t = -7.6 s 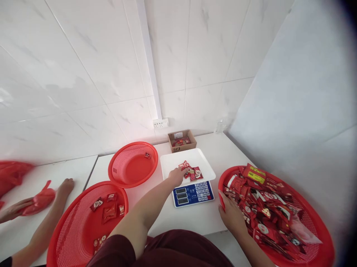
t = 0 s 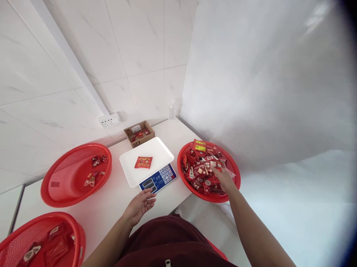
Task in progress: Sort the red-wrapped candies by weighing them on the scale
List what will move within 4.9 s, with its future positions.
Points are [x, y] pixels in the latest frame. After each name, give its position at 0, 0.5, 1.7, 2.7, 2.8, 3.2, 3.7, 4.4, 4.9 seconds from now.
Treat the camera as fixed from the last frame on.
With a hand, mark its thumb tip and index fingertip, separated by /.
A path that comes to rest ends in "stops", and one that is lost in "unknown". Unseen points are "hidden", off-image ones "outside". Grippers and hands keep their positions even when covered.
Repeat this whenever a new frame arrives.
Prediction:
small red packet with white circle: hidden hidden hidden [158, 183] [149, 174] [137, 172] stops
small red packet with white circle: hidden hidden hidden [175, 189] [175, 187] [167, 177] [155, 163] stops
left hand: [151, 192]/[151, 189] [151, 194]/[151, 191] [152, 194]/[152, 191] [157, 179]/[157, 183] [147, 173]/[149, 175] [138, 181]/[139, 182] [138, 194]/[139, 193] [149, 194]/[150, 193] [148, 195]/[149, 194]
right hand: [210, 165]/[209, 164] [216, 165]/[215, 164] [209, 169]/[214, 165] [166, 179]/[167, 176] [168, 179]/[169, 174] [164, 173]/[165, 164] [189, 171]/[188, 164] [193, 183]/[197, 172] [206, 170]/[205, 162]

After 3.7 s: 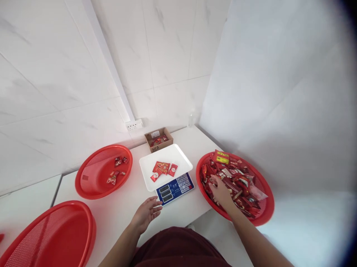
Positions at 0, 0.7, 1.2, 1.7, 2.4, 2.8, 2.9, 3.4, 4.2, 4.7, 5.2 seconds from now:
red candy with white label: hidden hidden hidden hidden hidden hidden hidden hidden hidden [183, 179] [170, 162]
dark red wrapped candy: hidden hidden hidden hidden hidden hidden hidden hidden hidden [182, 174] [165, 177]
left hand: [157, 199]/[157, 198] [168, 201]/[168, 199] [166, 202]/[166, 200] [167, 203]/[166, 201] [167, 203]/[167, 201] [167, 203]/[166, 202] [167, 202]/[166, 201] [168, 203]/[167, 201] [167, 203]/[168, 201] [159, 205]/[159, 203] [150, 207]/[151, 206]
right hand: [210, 183]/[208, 176] [213, 197]/[218, 185] [229, 184]/[228, 176] [213, 191]/[207, 181] [227, 198]/[226, 186] [232, 192]/[228, 185] [236, 189]/[232, 188] [224, 196]/[224, 197] [221, 203]/[218, 203] [182, 174]/[182, 175] [174, 161]/[175, 157]

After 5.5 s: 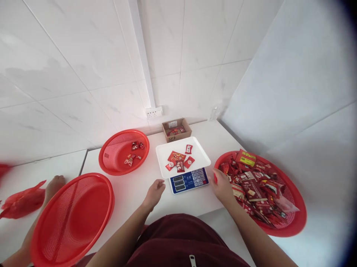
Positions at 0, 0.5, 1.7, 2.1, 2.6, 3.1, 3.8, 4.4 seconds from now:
left hand: [165, 185]/[165, 182] [176, 167]/[177, 163] [170, 166]/[170, 163] [173, 195]/[172, 189] [168, 234]/[167, 235] [161, 233]/[161, 230] [181, 180]/[184, 176] [183, 160]/[179, 153]
right hand: [210, 177]/[209, 169] [223, 207]/[228, 198] [225, 203]/[227, 195] [225, 204]/[225, 198] [225, 204]/[225, 199] [226, 203]/[225, 198] [231, 196]/[231, 188] [230, 196]/[227, 192]

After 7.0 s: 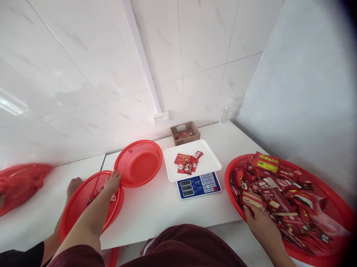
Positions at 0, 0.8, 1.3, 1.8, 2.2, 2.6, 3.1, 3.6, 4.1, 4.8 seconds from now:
flat red packet with gold print: [183, 159] [183, 159] [183, 159] [183, 159] [181, 155] [145, 161] stops
small red packet with white circle: [181, 168] [176, 171] [171, 174] [148, 175] stops
small red packet with white circle: [194, 165] [194, 165] [194, 165] [194, 165] [194, 165] [194, 165] [194, 162] [194, 159] [176, 164] [150, 172]
red candy with white label: [198, 155] [198, 155] [198, 155] [198, 155] [198, 155] [198, 155] [198, 153] [195, 156] [174, 161] [148, 166]
dark red wrapped candy: [187, 168] [188, 166] [170, 162] [156, 158] stops
left hand: [118, 182]/[123, 175] [192, 168]/[184, 156] [173, 163]/[175, 160] [169, 162]/[171, 152] [180, 161]/[181, 149] [167, 156]/[164, 148] [199, 164]/[203, 158] [193, 161]/[192, 157] [158, 171]/[155, 166] [185, 186]/[185, 180]
right hand: [245, 207]/[242, 204] [245, 206]/[242, 203] [245, 207]/[242, 204] [245, 207]/[242, 204] [246, 206]/[243, 204] [245, 206]/[241, 204] [246, 206]/[242, 204] [246, 206]/[242, 204] [245, 206]/[242, 199] [257, 200]/[254, 195]

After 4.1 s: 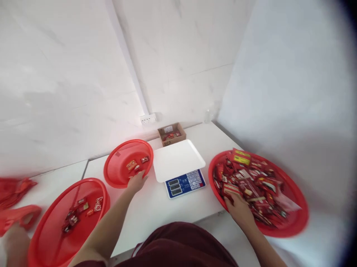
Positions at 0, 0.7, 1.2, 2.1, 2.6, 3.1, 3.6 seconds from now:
small red packet with white circle: [164, 165] [137, 175] stops
red candy with white label: [163, 162] [136, 169] stops
red packet with yellow stripes: [232, 191] [232, 188] [196, 196] [178, 159] stops
left hand: [146, 174]/[143, 169] [173, 186]/[172, 179] [195, 188]/[195, 185] [178, 187]/[176, 182] [178, 191]/[177, 190] [178, 193]/[177, 191] [182, 194]/[180, 192]
right hand: [226, 197]/[223, 192] [235, 191]/[232, 187] [206, 196]/[198, 189] [219, 192]/[223, 185] [218, 191]/[223, 185] [234, 182]/[231, 180] [244, 178]/[245, 178]

